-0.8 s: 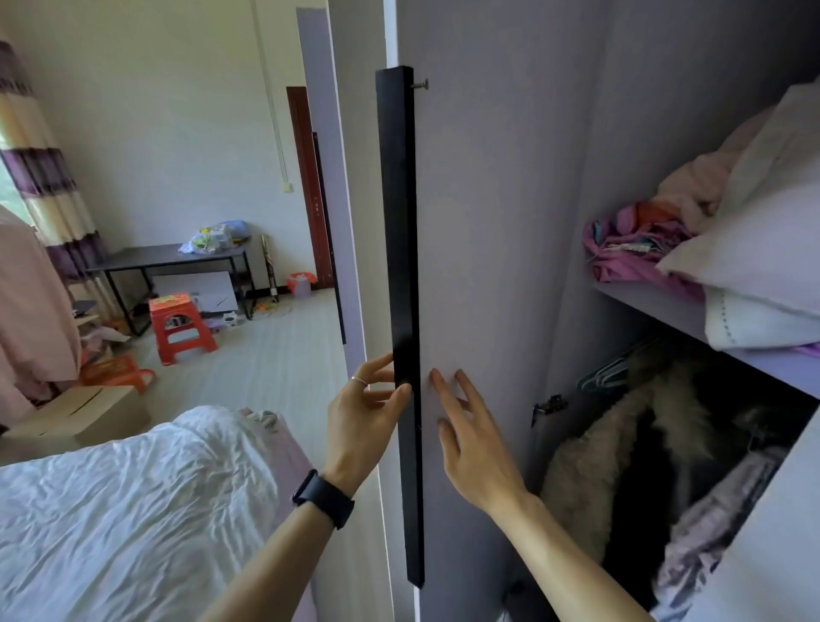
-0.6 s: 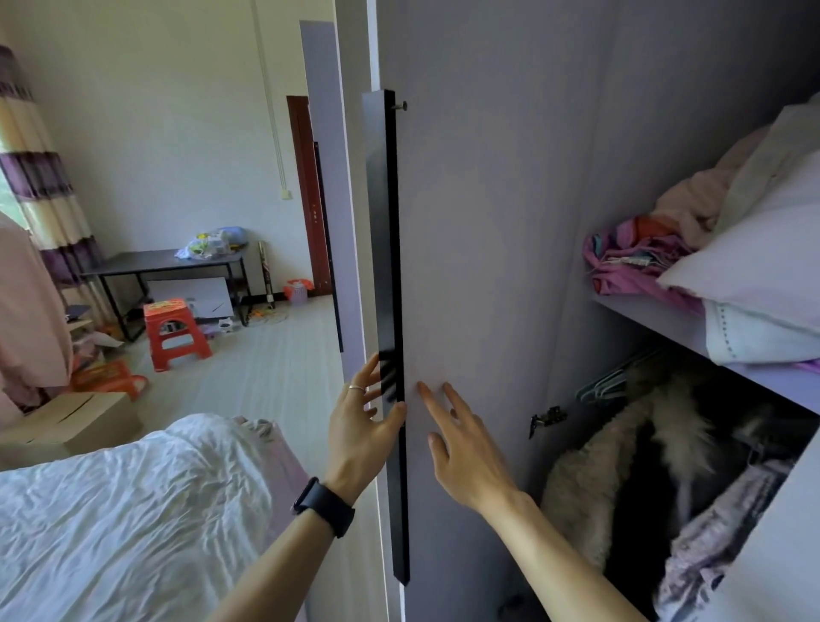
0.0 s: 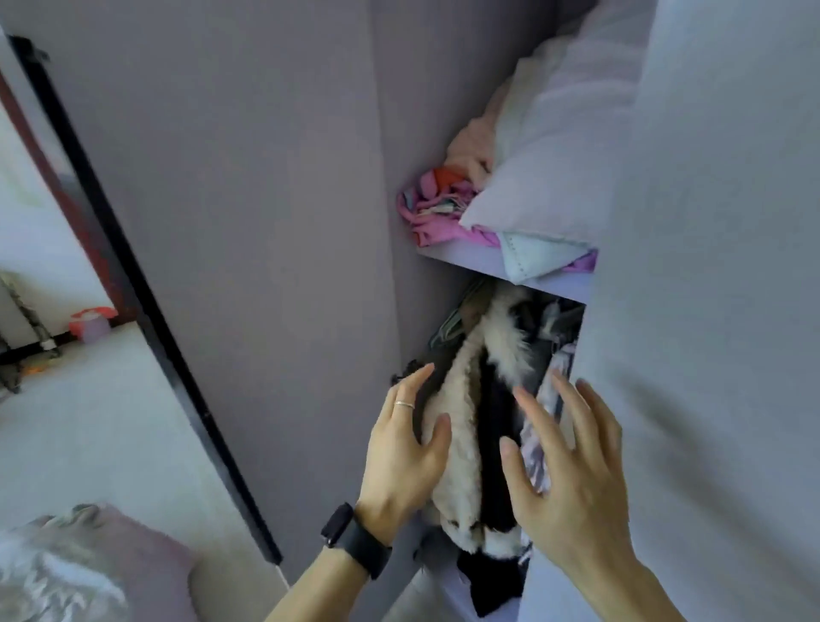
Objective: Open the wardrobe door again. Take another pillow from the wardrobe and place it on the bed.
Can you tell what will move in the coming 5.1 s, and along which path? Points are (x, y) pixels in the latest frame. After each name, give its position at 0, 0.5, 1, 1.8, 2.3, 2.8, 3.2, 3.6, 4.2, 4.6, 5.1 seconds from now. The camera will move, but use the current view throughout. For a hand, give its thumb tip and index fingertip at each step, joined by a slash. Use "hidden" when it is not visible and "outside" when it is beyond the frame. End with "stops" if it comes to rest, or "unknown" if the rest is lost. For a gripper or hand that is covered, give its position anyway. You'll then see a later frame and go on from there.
pale wood-grain wardrobe door without handle: (711, 333) outside outside outside hidden hidden hidden hidden hidden hidden hidden
pale pink pillow with bow patch: (564, 160) (564, 160) (564, 160) (564, 160) (564, 160) (564, 160) (564, 160) (564, 160) (740, 4) (752, 15) (654, 12)
left hand: (448, 415)/(438, 363) (622, 353)/(612, 309) (584, 393)/(593, 366) outside unknown
right hand: (512, 441)/(522, 393) (746, 423)/(803, 368) (714, 471)/(809, 425) outside unknown

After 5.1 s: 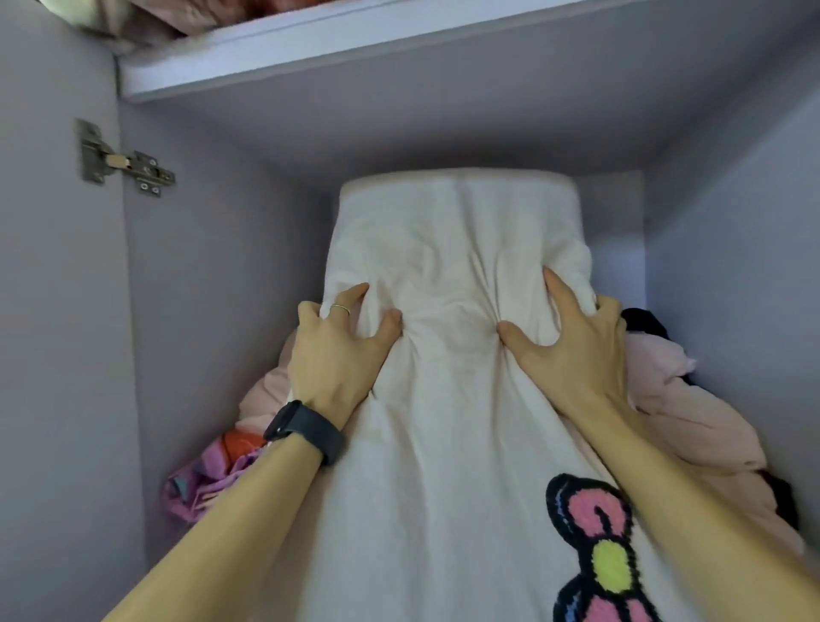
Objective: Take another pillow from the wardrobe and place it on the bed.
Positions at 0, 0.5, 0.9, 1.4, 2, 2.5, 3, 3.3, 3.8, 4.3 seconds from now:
pale pink pillow with bow patch: (448, 385) outside outside hidden hidden hidden hidden hidden hidden hidden
left hand: (397, 309)/(363, 283) (164, 611)/(110, 534) outside unknown
right hand: (500, 324)/(546, 267) (359, 595)/(416, 513) outside unknown

